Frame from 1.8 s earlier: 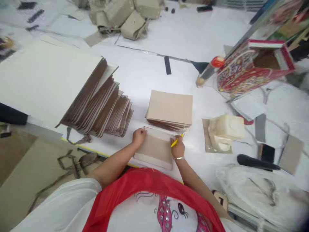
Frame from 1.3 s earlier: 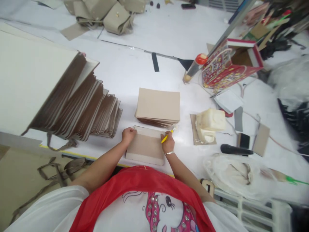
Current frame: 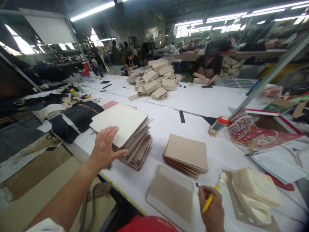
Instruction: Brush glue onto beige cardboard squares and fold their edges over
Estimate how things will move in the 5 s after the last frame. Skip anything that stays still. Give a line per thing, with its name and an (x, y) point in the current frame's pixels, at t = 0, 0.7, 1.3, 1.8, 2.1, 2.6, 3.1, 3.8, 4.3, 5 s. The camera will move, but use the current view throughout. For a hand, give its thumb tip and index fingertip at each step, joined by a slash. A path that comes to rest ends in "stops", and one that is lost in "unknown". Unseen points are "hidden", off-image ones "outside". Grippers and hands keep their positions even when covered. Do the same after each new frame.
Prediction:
yellow-handled glue brush: (213, 195) (185, 174) (203, 221) (220, 218) (207, 153) (214, 144) (236, 180) (228, 178) (223, 175) (223, 173)
cream panel with dark edges: (119, 122) (140, 155) (173, 201) (178, 191) stops
left hand: (122, 148)/(119, 134) (156, 196)/(162, 189) (154, 188)/(153, 192) (155, 176)/(153, 170) (191, 175)/(194, 164) (176, 162)/(179, 155) unknown
right hand: (200, 192)/(206, 188) (171, 171)/(179, 167) (197, 216)/(200, 216) (212, 207)/(215, 203) (204, 149)/(199, 150) (210, 140)/(207, 138) (229, 173)/(227, 171) (220, 174)/(220, 171) (212, 173)/(217, 171) (211, 172)/(216, 168)

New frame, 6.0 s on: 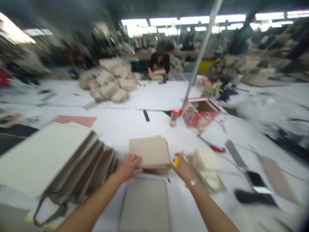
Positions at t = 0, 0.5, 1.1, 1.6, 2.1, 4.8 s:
yellow-handled glue brush: (177, 161) (179, 155) (182, 146) (171, 145) (168, 139) hidden
beige cardboard square: (148, 151) (151, 147) (156, 150) (151, 151) (151, 154) (157, 157)
left hand: (142, 172)/(141, 161) (139, 157)/(139, 153) (135, 143)/(134, 140) (135, 149)/(134, 144) (153, 172)/(154, 160) (149, 165)/(148, 165)

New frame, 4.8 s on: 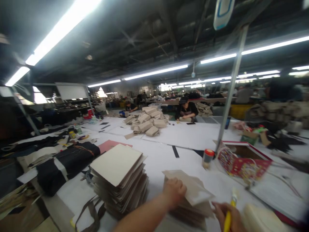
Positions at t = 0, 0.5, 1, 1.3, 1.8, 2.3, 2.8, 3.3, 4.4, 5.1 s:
yellow-handled glue brush: hidden outside (226, 228) outside outside outside stops
beige cardboard square: (189, 186) (185, 191) (183, 180) (181, 215) outside outside outside outside outside outside
left hand: (182, 192)/(181, 191) (190, 215)/(188, 206) (181, 189)/(177, 183) (176, 221)/(172, 210) outside outside outside outside outside outside

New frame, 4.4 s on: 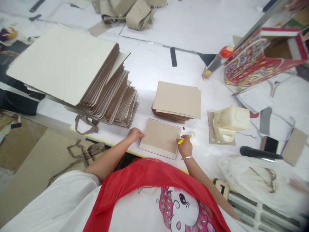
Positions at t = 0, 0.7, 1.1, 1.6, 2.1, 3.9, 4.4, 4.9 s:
yellow-handled glue brush: (183, 140) (184, 140) (185, 140) (185, 141) (187, 137) (265, 176) (270, 180) (262, 181)
right hand: (178, 139)/(182, 136) (180, 139)/(184, 137) (181, 139)/(184, 136) (181, 140)/(184, 137) (181, 138)/(186, 135) (267, 176)/(264, 172) (267, 181)/(269, 176) (261, 185)/(262, 178)

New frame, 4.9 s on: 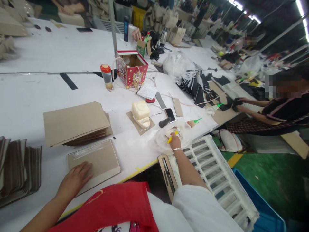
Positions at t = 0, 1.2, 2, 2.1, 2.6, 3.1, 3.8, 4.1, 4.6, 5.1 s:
yellow-handled glue brush: (172, 137) (129, 147) (143, 144) (142, 141) (164, 138) (137, 146) (107, 142) stops
translucent white tape strip: hidden (112, 150) (129, 149) (126, 148) (128, 139) (115, 162) (77, 153) (79, 152) (80, 150) (82, 150)
left hand: (90, 174)/(91, 165) (116, 145)/(117, 149) (134, 153)/(134, 145) (130, 149)/(129, 150) (126, 136)/(124, 141) (116, 165)/(116, 165) (68, 158)/(66, 163) (67, 156)/(67, 162) (70, 156)/(68, 163) (71, 156)/(67, 163)
right hand: (173, 139)/(172, 135) (121, 147)/(126, 143) (134, 145)/(139, 142) (134, 142)/(138, 139) (156, 137)/(160, 135) (129, 152)/(133, 147) (101, 144)/(105, 142) (101, 143)/(106, 140) stops

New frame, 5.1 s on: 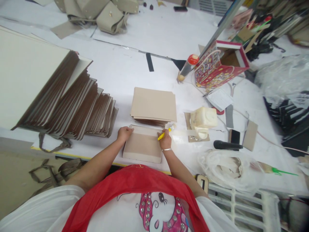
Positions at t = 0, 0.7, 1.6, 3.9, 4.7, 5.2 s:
yellow-handled glue brush: (164, 134) (180, 140) (160, 154) (174, 107) (188, 90) (194, 127)
cream panel with dark edges: (27, 74) (27, 74) (115, 130) (144, 147) stops
left hand: (133, 129)/(130, 133) (110, 144)/(110, 143) (120, 179)/(132, 171) (157, 126)/(160, 117) (157, 121)/(157, 114) (156, 118)/(157, 117)
right hand: (159, 133)/(162, 131) (170, 136)/(174, 133) (147, 154)/(154, 149) (172, 104)/(168, 105) (183, 87)/(181, 91) (190, 123)/(187, 124)

